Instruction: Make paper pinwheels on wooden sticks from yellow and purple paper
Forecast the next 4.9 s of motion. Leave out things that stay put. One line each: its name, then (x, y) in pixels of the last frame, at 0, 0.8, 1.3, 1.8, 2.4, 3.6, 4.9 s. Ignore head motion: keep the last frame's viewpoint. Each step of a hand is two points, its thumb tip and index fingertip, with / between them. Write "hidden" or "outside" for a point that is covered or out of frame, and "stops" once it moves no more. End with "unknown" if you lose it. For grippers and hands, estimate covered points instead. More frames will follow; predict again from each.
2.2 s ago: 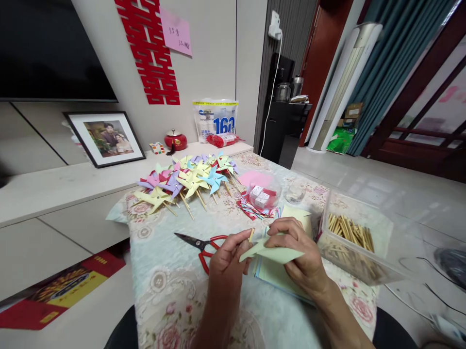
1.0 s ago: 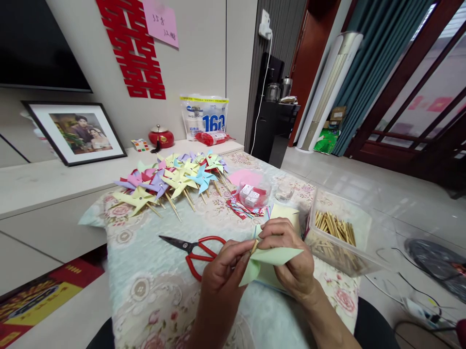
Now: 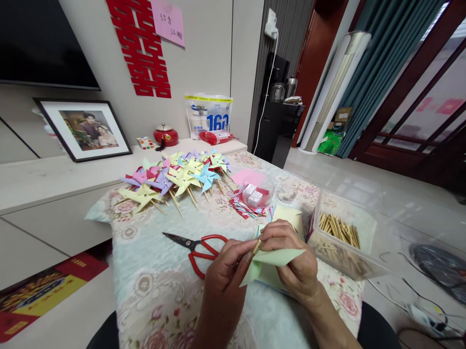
left hand: (254, 257)/(258, 242) (252, 256)/(261, 246) (249, 262)/(262, 246) (240, 268)/(259, 247) (239, 269)/(257, 247) (239, 276)/(258, 254) (266, 264)/(257, 266)
right hand: (275, 248)/(261, 251) (272, 247)/(260, 253) (273, 249)/(259, 254) (273, 249)/(260, 254) (273, 248)/(259, 254) (275, 252)/(265, 255) (265, 258)/(259, 247)

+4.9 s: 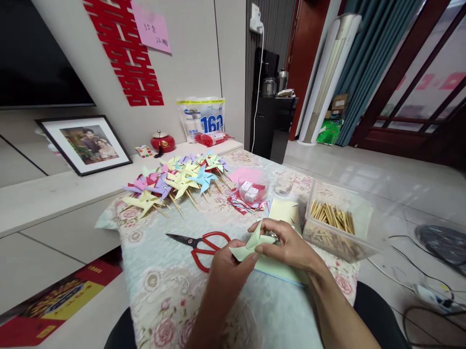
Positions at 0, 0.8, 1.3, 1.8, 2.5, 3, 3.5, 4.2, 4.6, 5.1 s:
light green paper pinwheel on a wooden stick: (254, 243) (251, 229) (250, 235) (250, 235) (232, 230) (223, 223) (231, 219) (225, 221) stops
left hand: (259, 253)/(252, 256) (254, 229)/(249, 237) (253, 236)/(249, 244) (253, 238)/(250, 246) (237, 232)/(233, 237) (217, 227)/(221, 228) unknown
right hand: (258, 248)/(252, 239) (272, 221)/(266, 206) (266, 227)/(253, 225) (264, 229)/(252, 228) (248, 237)/(241, 232) (234, 253)/(241, 265) (236, 272)/(237, 275) (238, 274)/(236, 277) stops

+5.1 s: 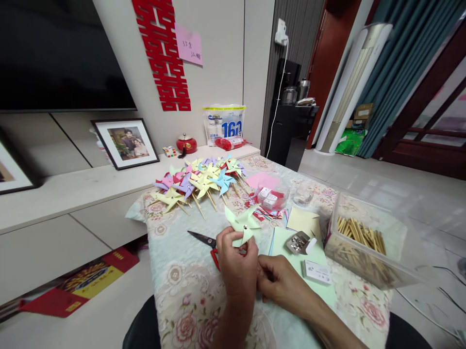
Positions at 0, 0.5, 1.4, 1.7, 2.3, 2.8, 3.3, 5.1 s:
light green paper pinwheel on a wooden stick: (244, 226) (243, 225) (246, 224) (253, 223) (246, 230) (253, 218) (251, 178) hidden
left hand: (248, 237)/(242, 235) (251, 235)/(245, 239) (249, 235)/(244, 237) (235, 232)/(227, 221) (244, 229)/(238, 216) (230, 225)/(239, 222) (265, 244)/(265, 237) (272, 252)/(273, 245)
right hand: (260, 282)/(260, 284) (260, 282)/(260, 284) (261, 281)/(261, 283) (267, 275)/(267, 275) (272, 285)/(268, 283) (263, 267)/(268, 273) (259, 218)/(262, 225) unknown

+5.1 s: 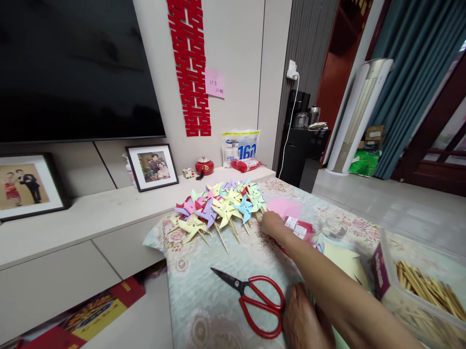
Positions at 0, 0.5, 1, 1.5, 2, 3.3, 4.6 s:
yellow paper square: (344, 262) (344, 262) (344, 262) (344, 262) (341, 261) (344, 259) outside

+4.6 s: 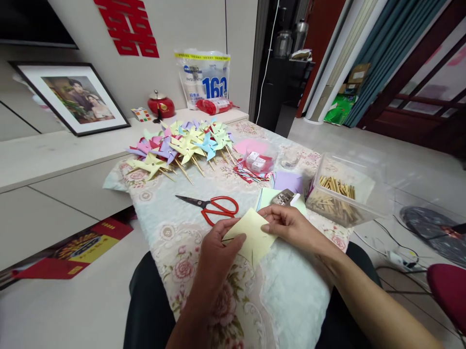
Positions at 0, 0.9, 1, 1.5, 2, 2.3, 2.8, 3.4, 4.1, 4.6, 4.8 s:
yellow paper square: (251, 236) (251, 252) (251, 252) (251, 251) (250, 252) (251, 252) (252, 255) (256, 251) (263, 257) (258, 278) (259, 278)
left hand: (246, 234)/(242, 224) (238, 259)/(238, 265) (238, 257)/(237, 264) (240, 256)/(239, 246) (257, 287)/(257, 269) (260, 293)/(256, 271) (243, 293)/(241, 270) (247, 267)/(253, 257) (248, 265)/(253, 267) (255, 262)/(252, 271) (254, 260)/(253, 268)
right hand: (260, 227)/(257, 222) (262, 260)/(256, 236) (264, 255)/(258, 232) (265, 255)/(256, 235) (265, 281)/(252, 267) (271, 290)/(256, 269) (285, 292)/(266, 272) (282, 275)/(269, 266) (285, 270)/(273, 228) (274, 261)/(262, 266) (276, 270)/(257, 271)

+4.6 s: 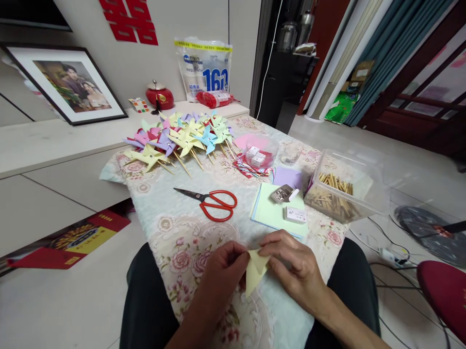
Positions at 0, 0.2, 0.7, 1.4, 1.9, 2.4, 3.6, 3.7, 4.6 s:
yellow paper square: (256, 269) (256, 269) (251, 269) (256, 260) (259, 266) (254, 263) (241, 201) (241, 199) (250, 211)
left hand: (253, 254)/(250, 263) (252, 252)/(250, 260) (248, 273)/(247, 253) (253, 273)/(255, 264) (260, 289)/(261, 257) (240, 299)/(249, 262) (241, 198)/(240, 198) (240, 196)/(238, 199) (245, 201)/(248, 194)
right hand: (272, 253)/(260, 257) (273, 262)/(255, 262) (265, 266)/(248, 258) (266, 274)/(257, 258) (267, 271)/(255, 253) (270, 275)/(260, 258) (245, 194)/(248, 198) (244, 191)/(246, 195) unknown

